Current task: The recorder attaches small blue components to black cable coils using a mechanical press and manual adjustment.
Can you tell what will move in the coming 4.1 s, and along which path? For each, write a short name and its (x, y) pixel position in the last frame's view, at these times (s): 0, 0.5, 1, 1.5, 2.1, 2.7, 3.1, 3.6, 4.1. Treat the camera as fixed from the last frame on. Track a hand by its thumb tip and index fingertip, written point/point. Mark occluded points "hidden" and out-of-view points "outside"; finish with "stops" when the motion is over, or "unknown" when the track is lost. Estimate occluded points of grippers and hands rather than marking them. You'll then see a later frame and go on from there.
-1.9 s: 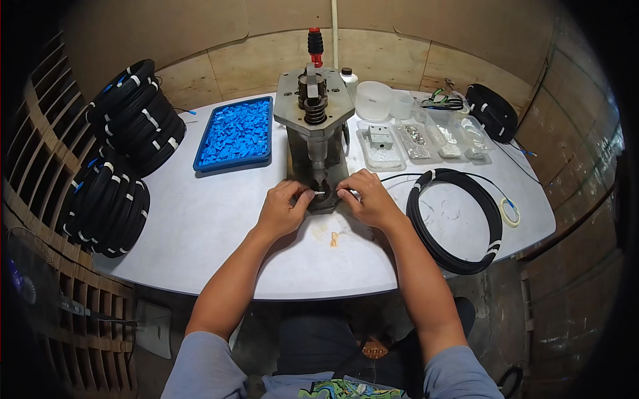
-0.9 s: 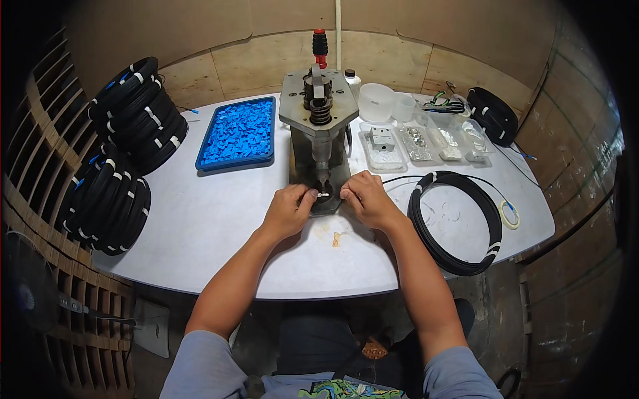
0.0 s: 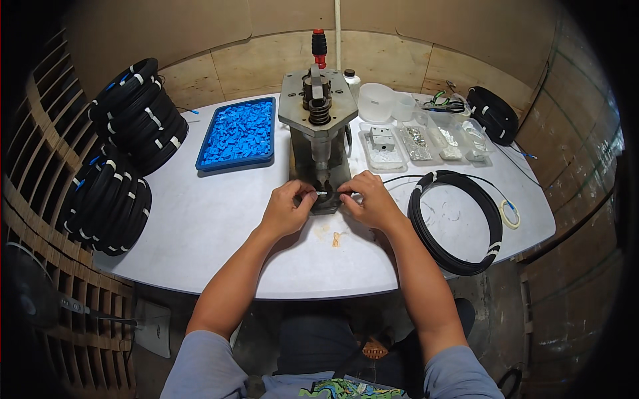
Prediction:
black cable end with white connector: (337, 194) (366, 169) (422, 117) (417, 120) (410, 118) (414, 119) stops
left hand: (314, 196)/(311, 192) (311, 193)/(309, 189) (394, 172)/(391, 166) (414, 124)/(412, 126) (410, 122)/(411, 130) (414, 121)/(415, 129) stops
right hand: (345, 199)/(344, 192) (368, 178)/(368, 171) (419, 120)/(408, 122) (411, 134)/(403, 144) (410, 137)/(401, 142) (410, 138)/(404, 143) (412, 139)/(403, 141) (409, 141)/(403, 145) (413, 138)/(405, 139)

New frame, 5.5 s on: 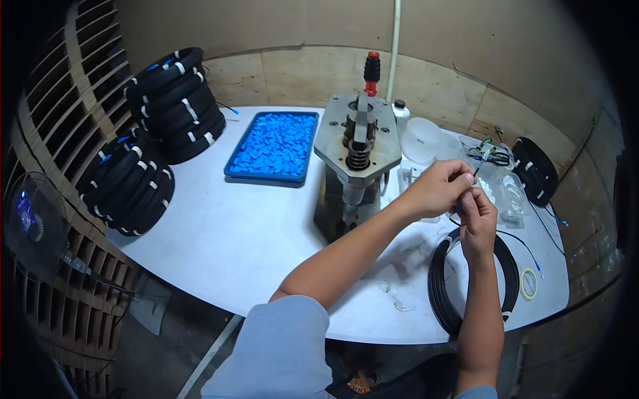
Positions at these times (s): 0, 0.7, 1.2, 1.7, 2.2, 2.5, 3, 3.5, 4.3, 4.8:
black cable end with white connector: (474, 175) (472, 174) (469, 172) (468, 171) (464, 171) (462, 171) (466, 170) (469, 172) (465, 190) (467, 188)
left hand: (473, 177)/(472, 185) (470, 175)/(470, 183) (468, 178)/(470, 188) (468, 179)/(468, 182) (465, 178)/(460, 183) (463, 179)/(458, 184) (465, 176)/(465, 183) (468, 180)/(468, 185) (444, 120)/(444, 105) (275, 138)/(275, 136)
right hand: (467, 191)/(458, 198) (464, 193)/(455, 197) (461, 192)/(451, 195) (457, 193)/(459, 193) (456, 192)/(450, 190) (453, 192)/(447, 191) (460, 190)/(452, 189) (461, 191)/(454, 193) (460, 196)/(457, 200) (461, 196)/(458, 201)

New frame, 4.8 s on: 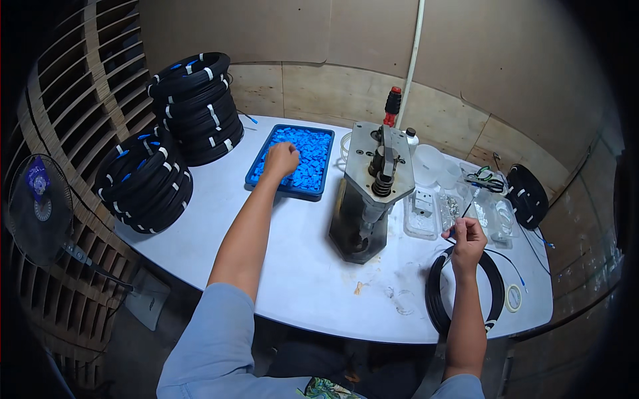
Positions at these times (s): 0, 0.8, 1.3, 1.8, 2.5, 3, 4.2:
small blue connector housing: hidden hidden hidden hidden (285, 162) (376, 130) (463, 201)
left hand: (295, 152)/(294, 150) (285, 171)/(287, 164) (286, 173)/(287, 165) (290, 175)/(293, 164) (287, 165)/(287, 160) (368, 127)/(374, 120) (462, 199)/(465, 191)

